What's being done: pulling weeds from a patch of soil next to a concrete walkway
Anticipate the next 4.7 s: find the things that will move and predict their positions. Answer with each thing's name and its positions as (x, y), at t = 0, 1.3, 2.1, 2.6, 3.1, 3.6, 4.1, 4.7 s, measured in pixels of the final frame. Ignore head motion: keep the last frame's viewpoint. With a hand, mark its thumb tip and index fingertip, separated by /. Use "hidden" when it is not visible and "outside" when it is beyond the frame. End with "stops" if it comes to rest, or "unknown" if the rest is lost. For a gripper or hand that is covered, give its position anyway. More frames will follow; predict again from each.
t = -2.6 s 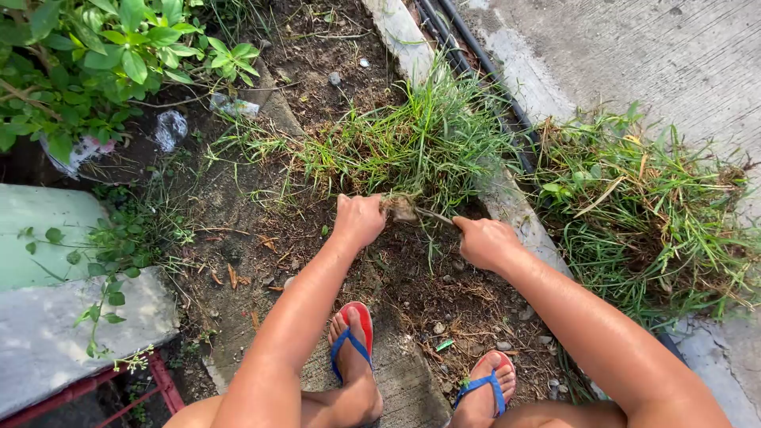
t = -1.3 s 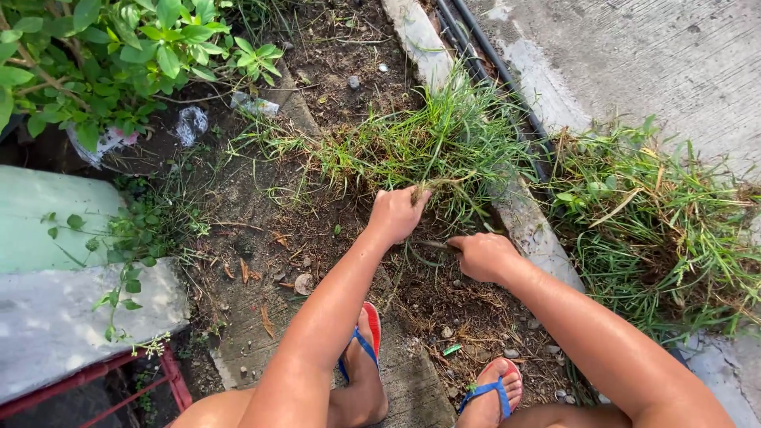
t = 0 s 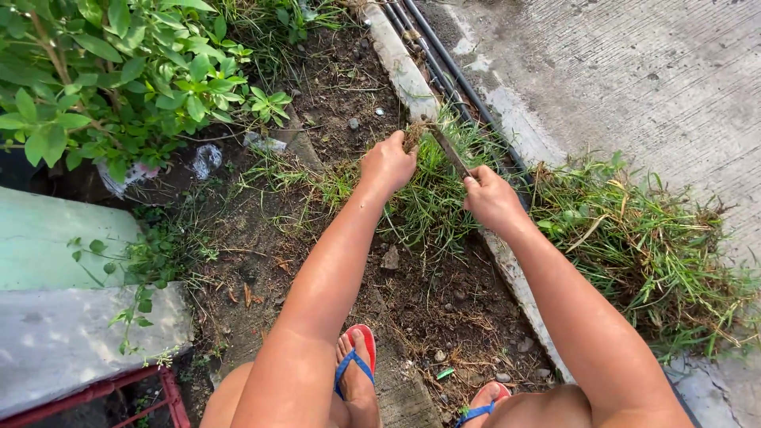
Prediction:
rusty knife: (453, 156) outside (760, 243) (604, 165) (415, 175) (376, 206) stops
grass clump with soil-covered roots: (415, 133) (748, 179) (694, 199) hidden hidden hidden hidden hidden
bunch of straggly grass and dry roots: hidden hidden hidden hidden (336, 171) (328, 193) (337, 193) (335, 195)
left hand: (416, 149)/(403, 145) (755, 199)/(720, 186) (655, 209)/(635, 184) (493, 172)/(488, 167) (345, 178)/(344, 178) (346, 214)/(341, 206) (352, 200)/(350, 202) (350, 206)/(348, 210)
right hand: (466, 178)/(467, 182) (752, 251)/(751, 250) (752, 276)/outside (611, 204)/(621, 198) (428, 201)/(433, 196) (391, 219)/(395, 215) (390, 212)/(392, 207) (388, 218)/(392, 213)

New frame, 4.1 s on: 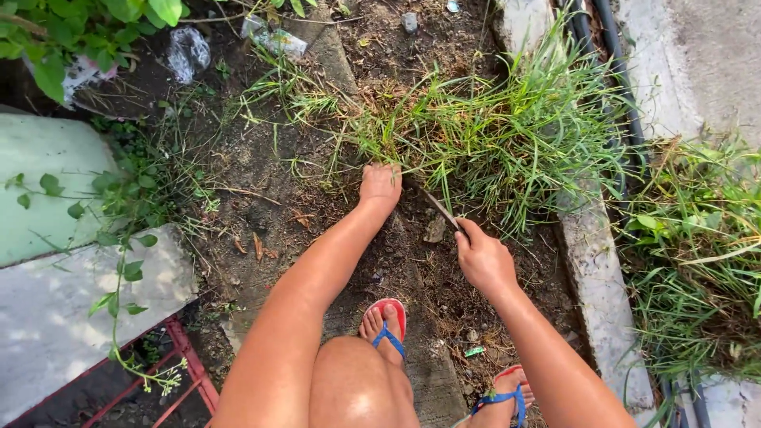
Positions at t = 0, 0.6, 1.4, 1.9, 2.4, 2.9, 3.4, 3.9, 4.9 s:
rusty knife: (444, 212) (436, 212) (430, 215) (419, 214) (437, 243) (418, 224) (422, 242) (415, 242) (428, 250)
bunch of straggly grass and dry roots: (380, 157) (378, 158) (379, 158) (379, 164) (377, 170) (379, 172) (374, 174) (373, 181) (289, 177)
left hand: (398, 171)/(394, 171) (395, 178)/(390, 180) (397, 181)/(392, 184) (399, 188)/(396, 190) (400, 190)/(394, 197) (399, 192)/(394, 197) (392, 195)/(386, 200) (382, 204)/(374, 214) (236, 187)/(236, 207)
right hand: (458, 234)/(460, 219) (454, 239)/(457, 225) (445, 237)/(446, 225) (429, 231)/(431, 221) (449, 271)/(451, 257) (425, 245)/(428, 232) (432, 266)/(436, 251) (427, 275)/(435, 265) (438, 281)/(443, 270)

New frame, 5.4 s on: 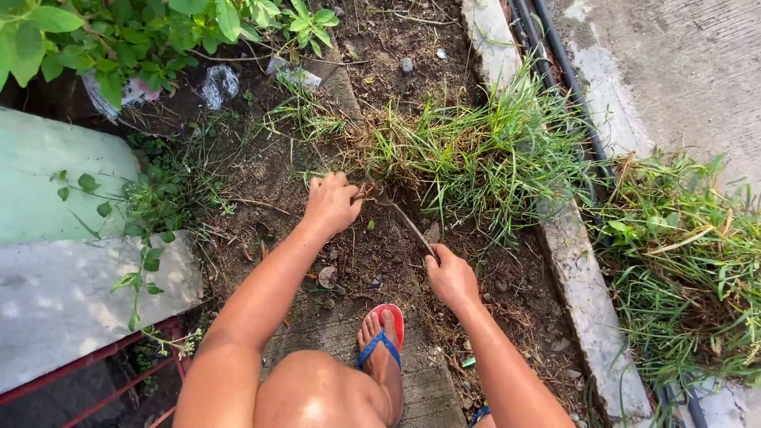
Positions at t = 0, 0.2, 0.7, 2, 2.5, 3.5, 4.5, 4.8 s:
rusty knife: (414, 231) (414, 230) (411, 231) (365, 236) (393, 236) (336, 178) (342, 180) (360, 199)
bunch of straggly grass and dry roots: (339, 174) (336, 172) (340, 155) (328, 197) (332, 184) (301, 163) (305, 159) (319, 196)
left hand: (360, 206)/(354, 200) (363, 206)/(356, 190) (369, 148)/(354, 132) (315, 236)/(306, 220) (354, 201)/(346, 171) (296, 155)/(295, 147) (297, 152)/(296, 156) (357, 219)/(323, 184)
right hand: (429, 256)/(434, 247) (426, 256)/(432, 246) (422, 259)/(428, 248) (379, 261)/(380, 241) (405, 265)/(408, 244) (354, 203)/(353, 187) (357, 203)/(356, 187) (378, 229)/(377, 206)

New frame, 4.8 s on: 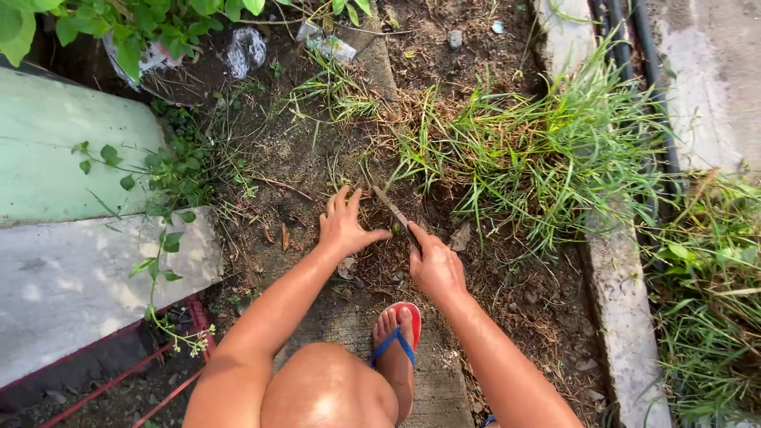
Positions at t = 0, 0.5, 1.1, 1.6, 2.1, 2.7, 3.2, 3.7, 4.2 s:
rusty knife: (397, 214) (412, 247) (465, 243) (626, 247) outside outside outside outside (661, 283)
bunch of straggly grass and dry roots: (352, 202) (366, 221) (410, 210) (548, 171) (747, 210) outside outside hidden hidden
left hand: (390, 232)/(357, 189) (360, 242)/(364, 225) (396, 219)/(395, 206) (525, 175)/(521, 153) (723, 214)/(721, 191) outside outside (640, 206)/(636, 185) (557, 250)/(549, 245)
right hand: (414, 248)/(415, 223) (423, 277)/(424, 253) (490, 281)/(486, 250) (637, 287)/(640, 247) (760, 286)/(759, 258) outside outside outside (702, 319)/(692, 299)

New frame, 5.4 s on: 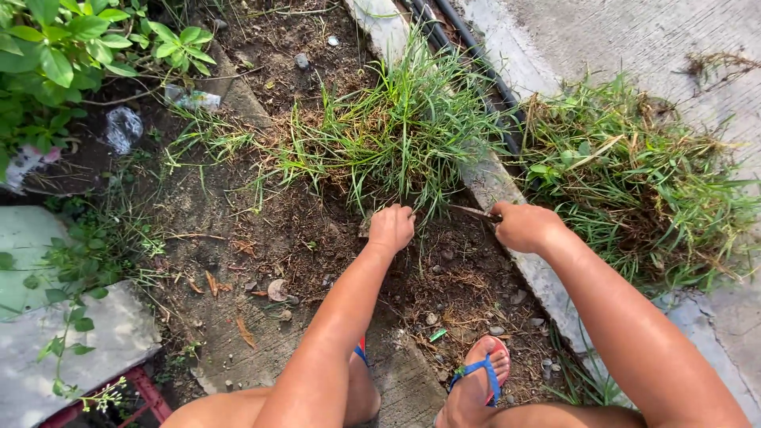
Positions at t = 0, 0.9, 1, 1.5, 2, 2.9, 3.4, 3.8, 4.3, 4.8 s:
rusty knife: (473, 212) (435, 148) (444, 142) (655, 125) (748, 178) (525, 170) (500, 196) (499, 201) (486, 203) (443, 196)
small grass sprig: (415, 209) (381, 112) (394, 109) (578, 136) hidden hidden hidden hidden hidden hidden
green grass tuft with roots: hidden hidden hidden hidden hidden (429, 152) (413, 143) (418, 151) (404, 156) (398, 145)
left hand: (412, 215)/(405, 216) (382, 135)/(375, 141) (395, 129)/(382, 144) (569, 158)/(554, 158) (620, 248)/(601, 220) (426, 186)/(431, 169) (415, 163)/(419, 149) (421, 172)/(418, 173) (401, 180)/(400, 183) (382, 169)/(370, 177)
right hand: (505, 228)/(494, 209) (458, 187)/(460, 167) (469, 181)/(470, 166) (651, 171)/(639, 167) (738, 220)/(759, 210) (545, 191)/(547, 182) (525, 212)/(526, 204) (522, 216)/(524, 208) (508, 222)/(510, 213) (466, 217)/(469, 204)

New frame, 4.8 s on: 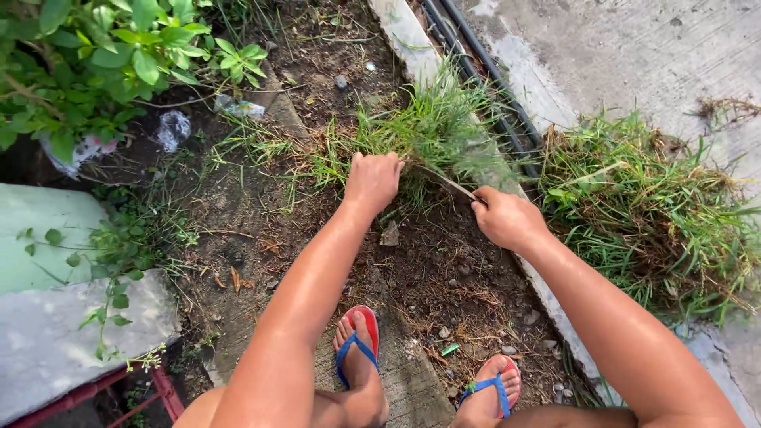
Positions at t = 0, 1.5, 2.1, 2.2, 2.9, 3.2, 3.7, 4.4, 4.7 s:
rusty knife: (455, 187) (552, 146) outside outside (628, 268) (531, 224) (473, 183) (474, 188) (470, 189)
green grass tuft with roots: (416, 151) (546, 103) outside outside (625, 159) stops
left hand: (402, 163)/(391, 170) (562, 123)/(546, 110) (760, 177)/outside (738, 190)/(757, 137) (503, 162)/(504, 140) (446, 164)/(448, 160) (450, 173)/(437, 166) (440, 162)/(435, 172) (436, 162)/(431, 173)
right hand: (475, 204)/(479, 195) (552, 173)/(553, 165) outside outside (667, 293)/(673, 295) (559, 244)/(564, 238) (485, 204)/(491, 202) (481, 209)/(487, 206) (479, 211)/(484, 207)

